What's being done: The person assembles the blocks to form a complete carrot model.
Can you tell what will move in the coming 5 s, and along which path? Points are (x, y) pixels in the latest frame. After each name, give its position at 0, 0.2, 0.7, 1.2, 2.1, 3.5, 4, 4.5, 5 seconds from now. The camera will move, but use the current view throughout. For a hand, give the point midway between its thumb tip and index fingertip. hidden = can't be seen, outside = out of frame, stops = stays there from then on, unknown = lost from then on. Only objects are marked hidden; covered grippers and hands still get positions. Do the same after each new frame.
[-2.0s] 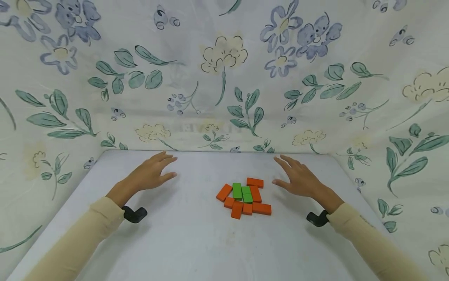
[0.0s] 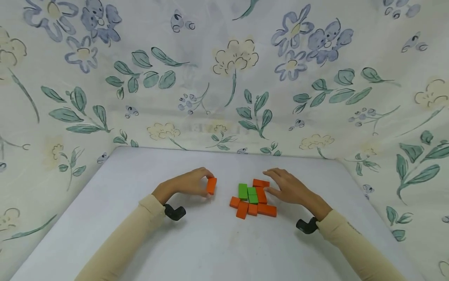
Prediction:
orange rectangular block: (211, 186) (201, 185) (201, 191) stops
orange rectangular block: (261, 195) (261, 195) (261, 195) (262, 194) (263, 192) (213, 187) (211, 191) stops
left hand: (208, 188) (198, 187) stops
right hand: (260, 182) (260, 185) (258, 193) (259, 197) (257, 194) (207, 188) (205, 192) (205, 192) (206, 187)

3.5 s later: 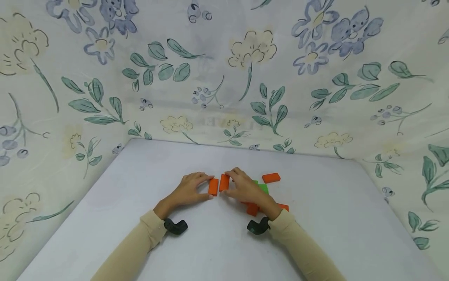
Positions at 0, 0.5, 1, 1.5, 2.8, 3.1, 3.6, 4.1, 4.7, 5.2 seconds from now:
orange rectangular block: (272, 178) (272, 178) (272, 178) (272, 178) (272, 174) (273, 174) (271, 169) (248, 171) (233, 185) (232, 188)
right hand: (218, 183) (217, 187) (217, 188) (217, 183) (269, 176) (269, 177) (268, 171) (244, 172) (229, 186) (228, 189)

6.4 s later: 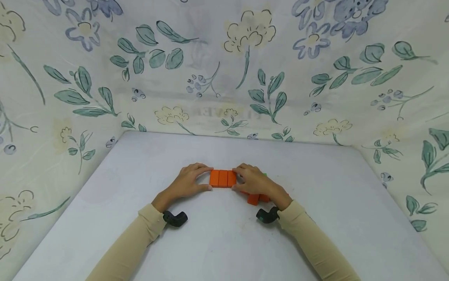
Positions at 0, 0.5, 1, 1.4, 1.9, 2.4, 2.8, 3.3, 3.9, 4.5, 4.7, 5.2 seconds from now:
small orange square block: (245, 189) (245, 189) (245, 187) (246, 187) (247, 185) (231, 184) (221, 186) (219, 189) stops
right hand: (228, 179) (243, 186) (243, 191) (244, 190) (244, 188) (230, 185) (218, 188) (216, 190) (216, 191) (216, 191) (217, 188) (261, 188)

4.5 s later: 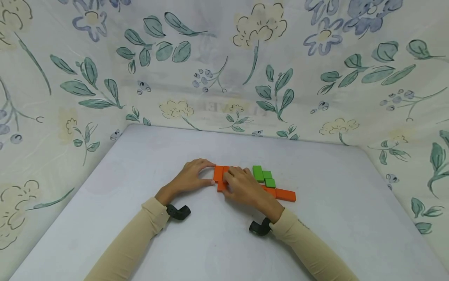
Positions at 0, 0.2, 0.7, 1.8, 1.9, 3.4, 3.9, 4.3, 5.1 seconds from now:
small orange square block: (270, 191) (270, 191) (270, 191) (272, 191) (273, 188) (234, 184) (232, 186) stops
right hand: (220, 188) (221, 184) (265, 186) (271, 193) (271, 191) (233, 184) (230, 187) stops

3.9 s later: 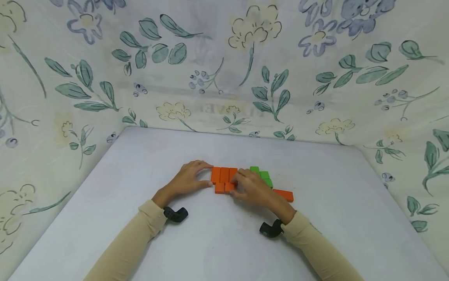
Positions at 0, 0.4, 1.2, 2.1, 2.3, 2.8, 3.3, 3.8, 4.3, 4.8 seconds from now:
orange rectangular block: (283, 195) (283, 195) (283, 195) (283, 195) (283, 195) (283, 195) (283, 195) (280, 190) (253, 191) (227, 194)
right hand: (227, 188) (227, 189) (227, 190) (251, 184) (270, 187) (288, 198) (287, 198) (284, 194) (256, 195) (232, 196)

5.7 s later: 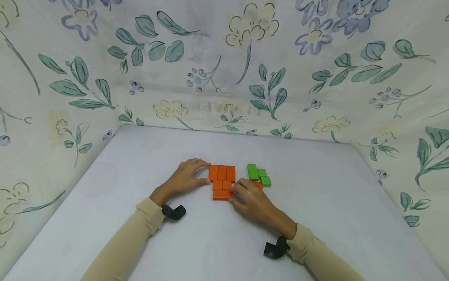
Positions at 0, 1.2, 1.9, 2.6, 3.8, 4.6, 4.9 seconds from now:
orange triangular block: (258, 186) (258, 186) (257, 187) (257, 188) (249, 193) stops
right hand: (226, 197) (225, 197) (232, 187) (248, 190) (246, 196) stops

